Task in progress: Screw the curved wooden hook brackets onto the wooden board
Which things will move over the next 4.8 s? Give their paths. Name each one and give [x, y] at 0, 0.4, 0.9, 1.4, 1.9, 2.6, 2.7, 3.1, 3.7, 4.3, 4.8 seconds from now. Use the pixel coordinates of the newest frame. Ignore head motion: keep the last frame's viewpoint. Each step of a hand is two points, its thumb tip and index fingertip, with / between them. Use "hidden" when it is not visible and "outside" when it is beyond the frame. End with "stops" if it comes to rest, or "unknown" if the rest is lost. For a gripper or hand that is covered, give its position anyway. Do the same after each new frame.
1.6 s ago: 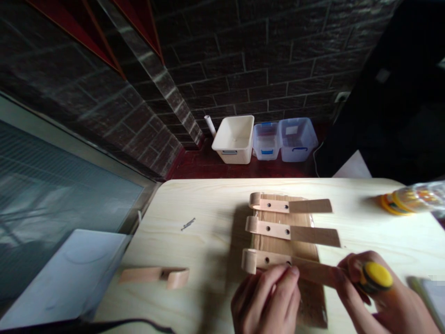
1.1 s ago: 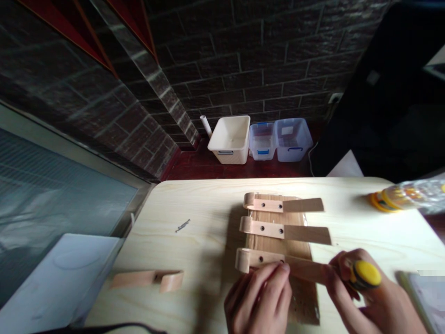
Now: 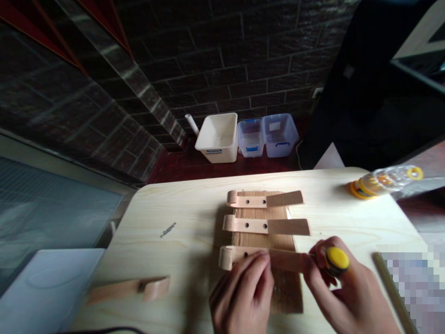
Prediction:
yellow and black screwdriver: [334, 260] [334, 259] [334, 259] [335, 259] outside [306, 267] [302, 267] [295, 266] [286, 265] [280, 270] [282, 272]
left hand: [259, 262]/[270, 257] [260, 263]/[270, 258] [259, 262]/[269, 257] [260, 262]/[270, 258] [262, 266]/[271, 264] [263, 268]/[265, 263] stops
right hand: [305, 261]/[317, 276] [306, 260]/[316, 276] [305, 260]/[315, 277] [308, 260]/[319, 277] [392, 266]/[385, 273] [282, 284]/[277, 254] [282, 283]/[279, 256] [274, 284]/[272, 266] [266, 285]/[262, 262] [264, 291]/[259, 265] [264, 294]/[260, 264]

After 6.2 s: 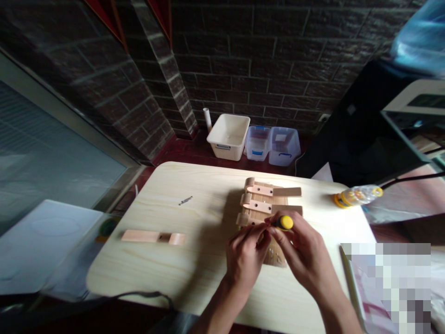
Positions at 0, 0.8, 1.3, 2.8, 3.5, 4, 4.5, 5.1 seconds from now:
yellow and black screwdriver: [283, 223] [291, 231] [284, 229] [279, 224] [281, 225] [282, 232] [286, 238] [285, 241]
left hand: [266, 231]/[270, 226] [267, 230]/[270, 228] [267, 230]/[270, 228] [266, 230]/[268, 226] [266, 230]/[268, 227] [266, 231]/[268, 228] [269, 229]/[263, 222] [270, 229]/[262, 217]
right hand: [271, 233]/[268, 221] [277, 235]/[281, 207] [292, 232]/[281, 204] [287, 237]/[277, 213] [292, 237]/[281, 212] [290, 243]/[278, 216] [287, 247]/[283, 219] [282, 253]/[281, 225]

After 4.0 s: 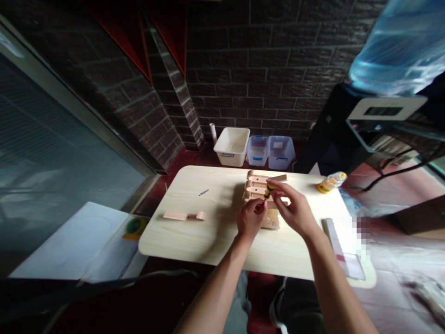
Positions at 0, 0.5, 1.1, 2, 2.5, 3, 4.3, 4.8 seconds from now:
right hand: [272, 195]/[266, 183] [270, 196]/[269, 185] [267, 198]/[267, 188] [278, 195]/[273, 184] [276, 196]/[273, 182] [273, 195]/[269, 182] [279, 194]/[274, 181] [275, 195]/[270, 182]

